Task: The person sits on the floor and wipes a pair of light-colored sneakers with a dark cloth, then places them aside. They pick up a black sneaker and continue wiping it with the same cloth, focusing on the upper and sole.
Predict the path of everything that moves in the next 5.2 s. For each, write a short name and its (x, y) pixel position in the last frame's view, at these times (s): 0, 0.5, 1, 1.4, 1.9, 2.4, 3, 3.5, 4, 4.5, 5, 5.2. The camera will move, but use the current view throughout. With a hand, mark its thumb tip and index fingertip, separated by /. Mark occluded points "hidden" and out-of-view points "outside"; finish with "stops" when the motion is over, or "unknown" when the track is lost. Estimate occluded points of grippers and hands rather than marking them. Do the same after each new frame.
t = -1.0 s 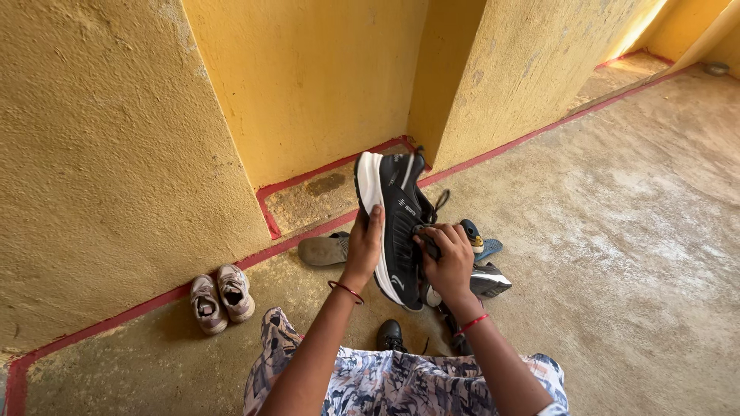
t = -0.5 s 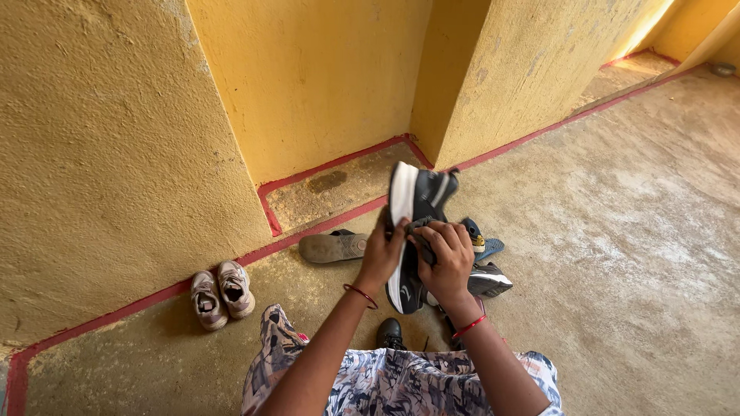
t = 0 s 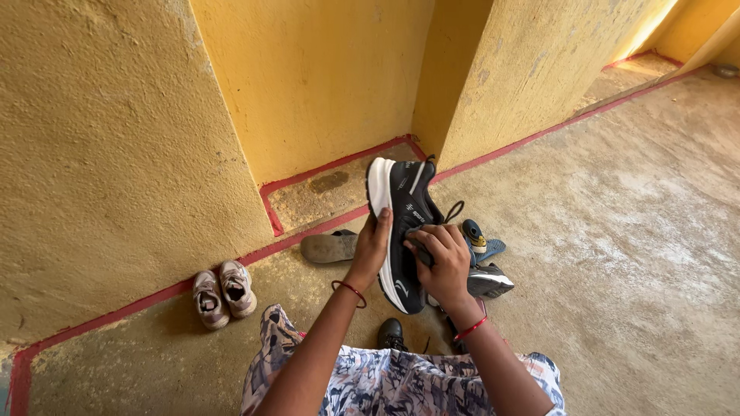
black sneaker with white sole: (404, 228) (388, 227) (388, 223) (395, 223) (388, 220) (375, 212) (392, 225) (393, 224) (395, 199) (376, 188) (395, 189) (412, 190)
dark cloth: (421, 248) (422, 257) (411, 258) (414, 255) (406, 265) (443, 260) (441, 272) (434, 267) (441, 254) (429, 249) (398, 261) (415, 262)
left hand: (382, 209)/(391, 210) (360, 203)/(367, 203) (364, 201)/(378, 208) (372, 204)/(376, 203) (362, 201)/(370, 200) (336, 192)/(365, 183) (354, 200)/(377, 197) (376, 207)/(374, 211) (378, 222)/(387, 204) (360, 207)/(375, 194) (374, 212)/(378, 199) (392, 220)/(387, 201)
right hand: (410, 244)/(413, 234) (413, 257)/(410, 248) (403, 255)/(400, 244) (402, 252)/(402, 243) (395, 256)/(395, 249) (435, 230)/(434, 226) (422, 239)/(424, 245) (415, 234)/(420, 236) (437, 222)/(431, 216) (417, 244)/(417, 226) (396, 267)/(389, 249) (410, 241)/(412, 231)

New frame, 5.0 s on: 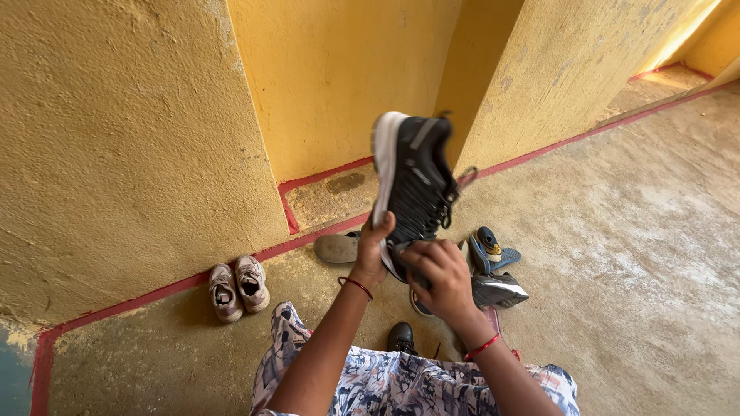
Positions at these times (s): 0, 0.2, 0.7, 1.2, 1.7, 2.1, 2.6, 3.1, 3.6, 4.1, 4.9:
black sneaker with white sole: (413, 193) (429, 195) (434, 203) (434, 204) (413, 200) (395, 192) (398, 194) (387, 192) (388, 194) (372, 189) (419, 207)
dark cloth: (414, 265) (430, 266) (438, 262) (435, 252) (428, 255) (437, 265) (433, 265) (429, 269) (429, 276) (437, 265) (449, 296)
left hand: (391, 215)/(395, 202) (408, 223)/(404, 205) (414, 223)/(407, 200) (416, 222)/(409, 202) (394, 211)/(395, 202) (366, 200)/(384, 195) (366, 204)/(383, 194) (357, 202)/(377, 191) (354, 198)/(380, 189) (337, 196)/(370, 188) (373, 206)/(398, 205)
right hand: (411, 270)/(405, 252) (426, 246)/(429, 236) (430, 242)/(442, 243) (426, 246)/(436, 241) (417, 250)/(420, 237) (429, 252)/(425, 238) (429, 262)/(420, 247) (429, 272)/(414, 257) (431, 277)/(413, 266) (433, 266)/(424, 249) (412, 269)/(430, 230)

